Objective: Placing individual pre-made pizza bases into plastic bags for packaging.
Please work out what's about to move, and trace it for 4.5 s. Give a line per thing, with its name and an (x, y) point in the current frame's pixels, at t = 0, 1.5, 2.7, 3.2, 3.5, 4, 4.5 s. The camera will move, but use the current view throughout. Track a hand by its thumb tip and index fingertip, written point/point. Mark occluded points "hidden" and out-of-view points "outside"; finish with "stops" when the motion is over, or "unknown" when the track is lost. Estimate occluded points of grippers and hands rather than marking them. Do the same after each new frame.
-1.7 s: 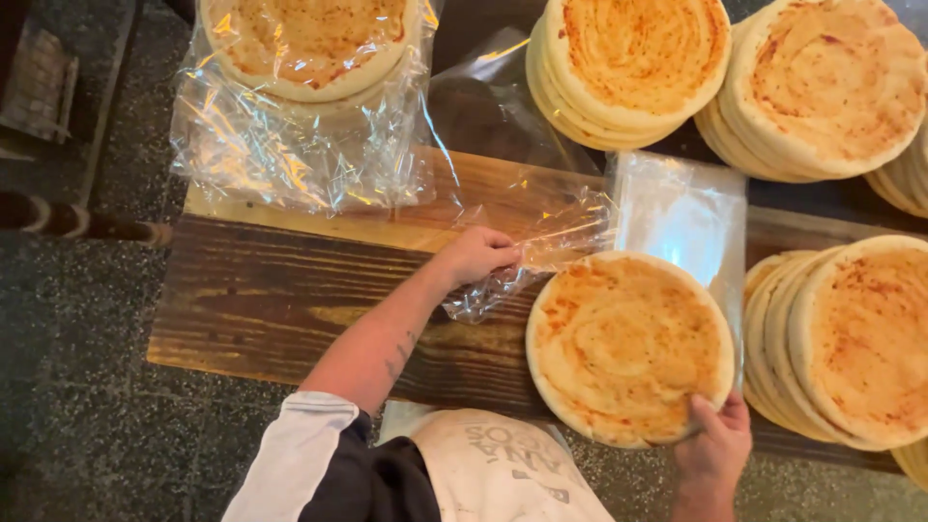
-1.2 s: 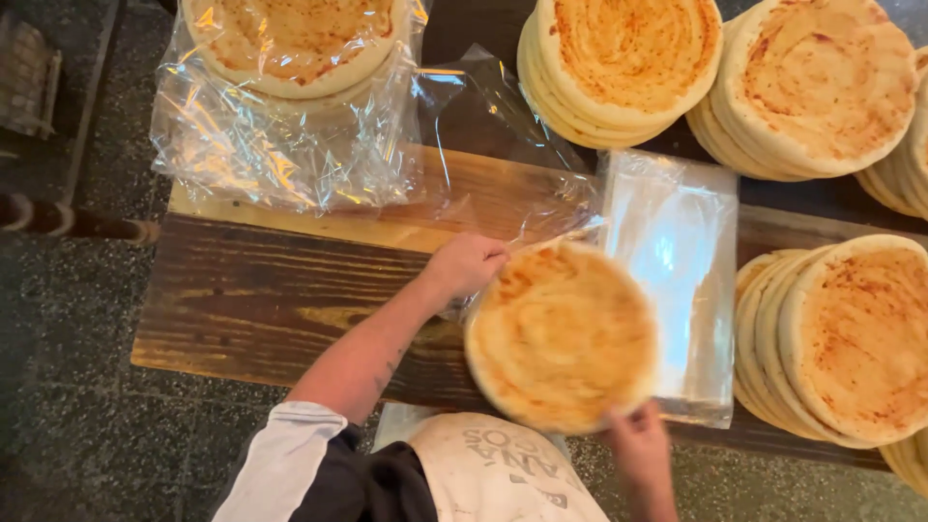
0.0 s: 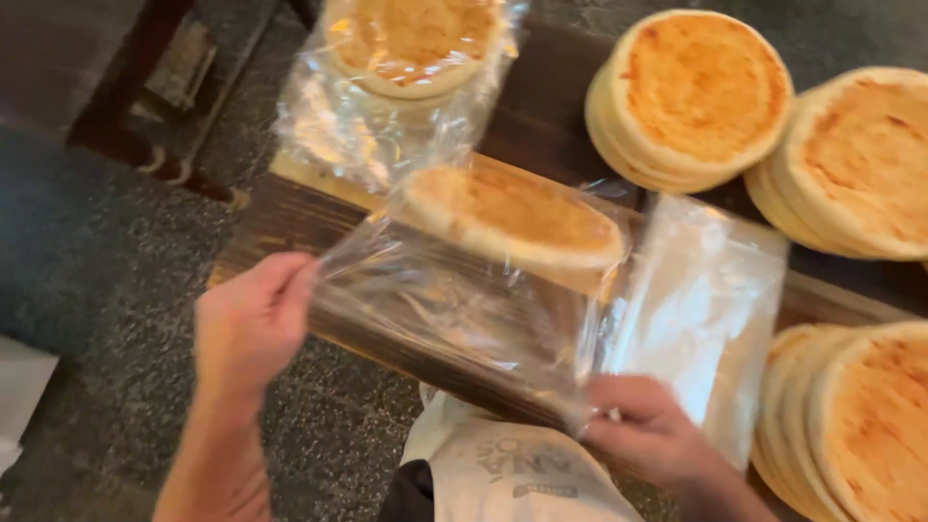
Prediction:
round sauced pizza base: (513, 215) (337, 231) stops
clear plastic bag: (471, 276) (335, 252) stops
clear plastic bag: (699, 322) (688, 320) (770, 391) (607, 308) (629, 271) (577, 280) (541, 241)
left hand: (317, 276)/(319, 274) (625, 413)/(652, 357) (687, 365)/(716, 377) (624, 228)/(636, 210) (673, 357)/(659, 324) (625, 327)/(620, 328) (596, 244)/(600, 245)
right hand: (606, 380)/(600, 392) (638, 392)/(680, 379) outside (758, 347)/(769, 355) (670, 331)/(679, 347) (647, 351)/(633, 378) (600, 372)/(622, 371)

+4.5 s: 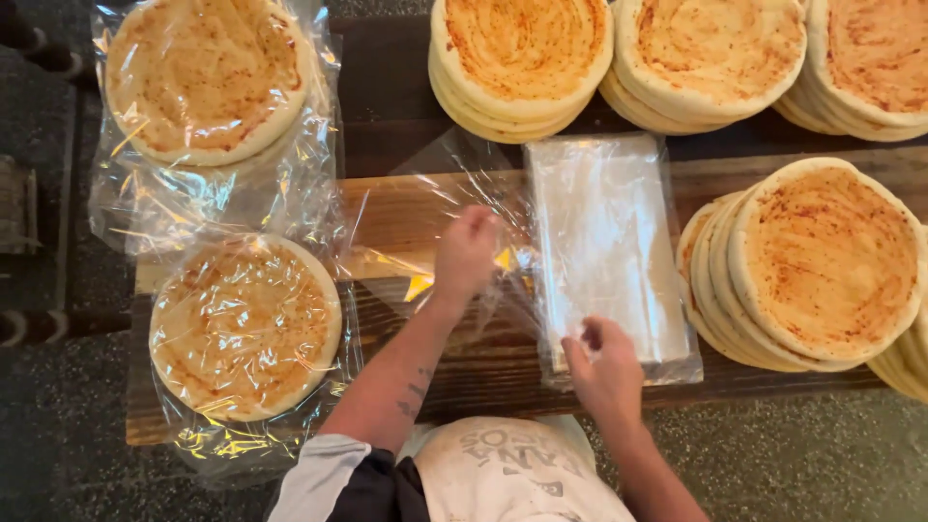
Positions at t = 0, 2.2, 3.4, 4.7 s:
round sauced pizza base: (523, 38) (622, 362) (524, 318) (221, 331)
clear plastic bag: (450, 239) (451, 234) (558, 368) (184, 385)
left hand: (497, 224)/(502, 223) (486, 265)/(494, 266) (376, 427)/(379, 423) (241, 377)/(187, 350)
right hand: (552, 340)/(571, 329) (698, 352)/(712, 340) (750, 363)/(747, 382) (362, 355)/(362, 338)

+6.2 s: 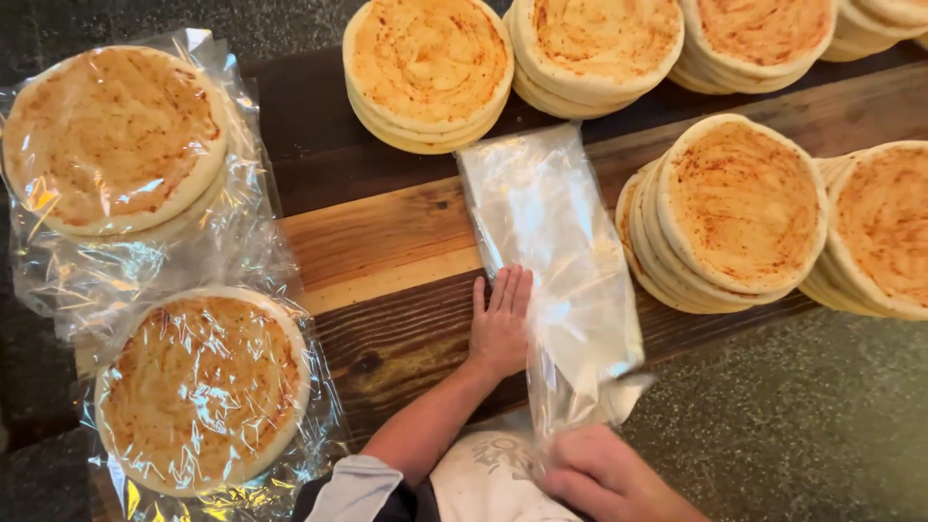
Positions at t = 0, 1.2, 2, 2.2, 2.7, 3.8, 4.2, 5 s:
round sauced pizza base: (429, 58) (429, 58) (429, 58) (429, 58) (429, 58) (429, 58) (428, 59) (590, 292)
clear plastic bag: (563, 304) (506, 212) (470, 272) (485, 276) (450, 268) (386, 240) (382, 245) (385, 256)
left hand: (544, 335)/(530, 275) (498, 261)/(512, 250) (473, 298)/(450, 257) (558, 317)/(538, 306) (492, 226)/(499, 228) (358, 317)/(352, 288) (382, 334)/(381, 310) (409, 289)/(415, 303)
right hand: (542, 463)/(583, 475) (635, 171)/(620, 70) (573, 265)/(578, 274) (529, 290)/(538, 302) (546, 316)/(561, 282) (488, 284)/(490, 252) (451, 25)/outside (648, 292)/(657, 255)

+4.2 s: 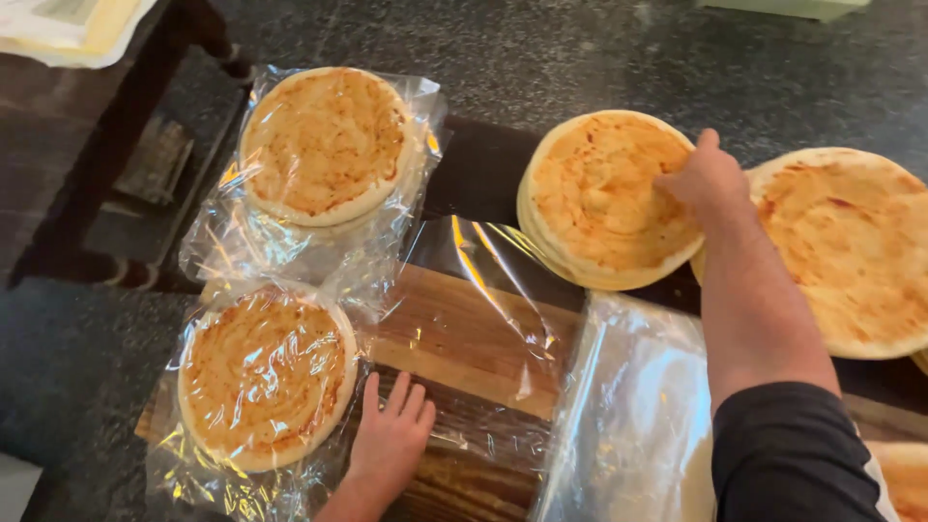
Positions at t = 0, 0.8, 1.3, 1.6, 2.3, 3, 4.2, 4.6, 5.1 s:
round sauced pizza base: (613, 191) outside (478, 484) (489, 464) (294, 452) (256, 372) (248, 372) stops
clear plastic bag: (467, 341) (464, 358) (471, 344) (485, 366) (234, 489) (237, 414) (241, 396) stops
clear plastic bag: (635, 413) (635, 413) (635, 413) (635, 413) (635, 413) (635, 413) (626, 424) outside outside
left hand: (417, 425)/(430, 403) (464, 403)/(462, 418) (449, 437)/(453, 434) (385, 453)/(375, 459) outside (188, 434)/(158, 397) outside/(577, 495) outside/(608, 496) outside
right hand: (655, 177)/(703, 146) outside (555, 475)/(602, 450) (589, 467)/(602, 479) outside (325, 431)/(338, 399) outside outside outside

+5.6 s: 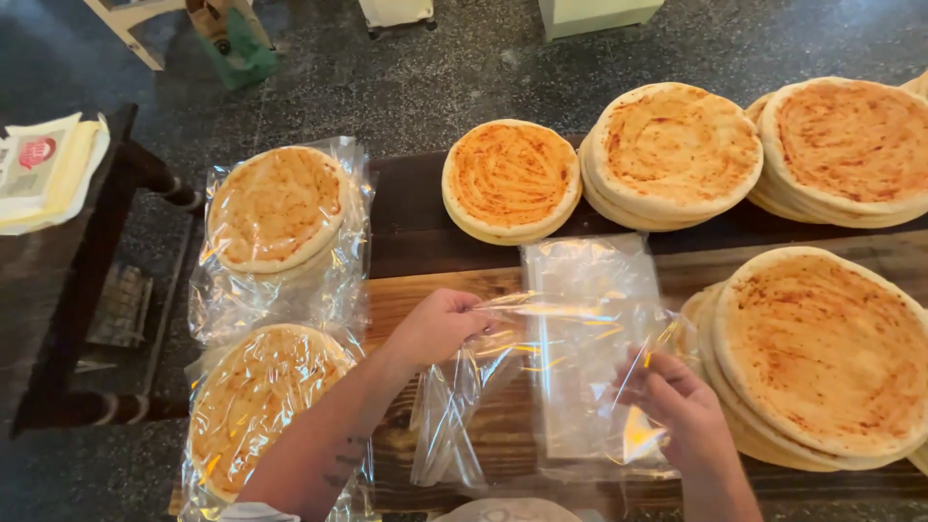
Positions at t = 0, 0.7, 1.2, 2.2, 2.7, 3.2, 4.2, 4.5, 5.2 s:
round sauced pizza base: (510, 175) (510, 175) (510, 175) (510, 175) (510, 175) (510, 175) (519, 178) (503, 163) (677, 251)
clear plastic bag: (551, 370) (472, 338) (442, 347) (451, 351) (456, 316) (449, 299) (449, 326) (456, 333) (455, 312)
left hand: (494, 318)/(486, 336) (547, 422)/(534, 384) (490, 432)/(490, 417) (455, 387)/(461, 361) (438, 346)/(442, 346) (451, 327)/(452, 326) (493, 384)/(494, 383) (481, 400)/(483, 399) (471, 349)/(484, 327)
right hand: (654, 377)/(638, 355) (544, 420)/(543, 419) (516, 404)/(497, 411) (491, 403)/(501, 404) (518, 380)/(521, 379) (551, 375)/(537, 328) (560, 154)/(562, 124) (539, 118)/(528, 94) (809, 365)/(825, 346)

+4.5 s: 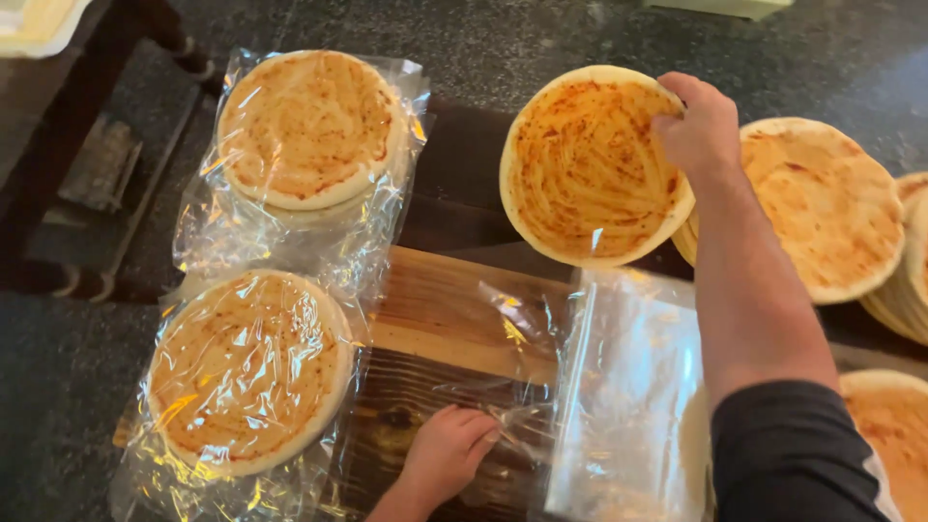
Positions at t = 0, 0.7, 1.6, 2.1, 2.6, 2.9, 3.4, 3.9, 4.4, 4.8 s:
round sauced pizza base: (599, 165) (775, 340) (501, 470) (501, 470) (496, 453) outside (142, 411) (252, 371) (250, 360) (239, 357)
clear plastic bag: (486, 348) (488, 322) (522, 315) (496, 343) (490, 436) outside (107, 502) (234, 408) (242, 397) (224, 403)
left hand: (497, 434)/(496, 430) (498, 371)/(519, 351) (478, 377)/(479, 373) (412, 403)/(406, 397) (381, 501)/outside (347, 518)/outside outside (117, 441)/(119, 414) (178, 490)/(162, 433) outside/(196, 510)
right hand: (666, 124)/(662, 90) (885, 519)/(914, 507) (585, 404)/(599, 406) (596, 469)/(597, 464) outside outside outside (351, 390)/(359, 396) (331, 314)/(353, 314) (312, 318)/(336, 324)

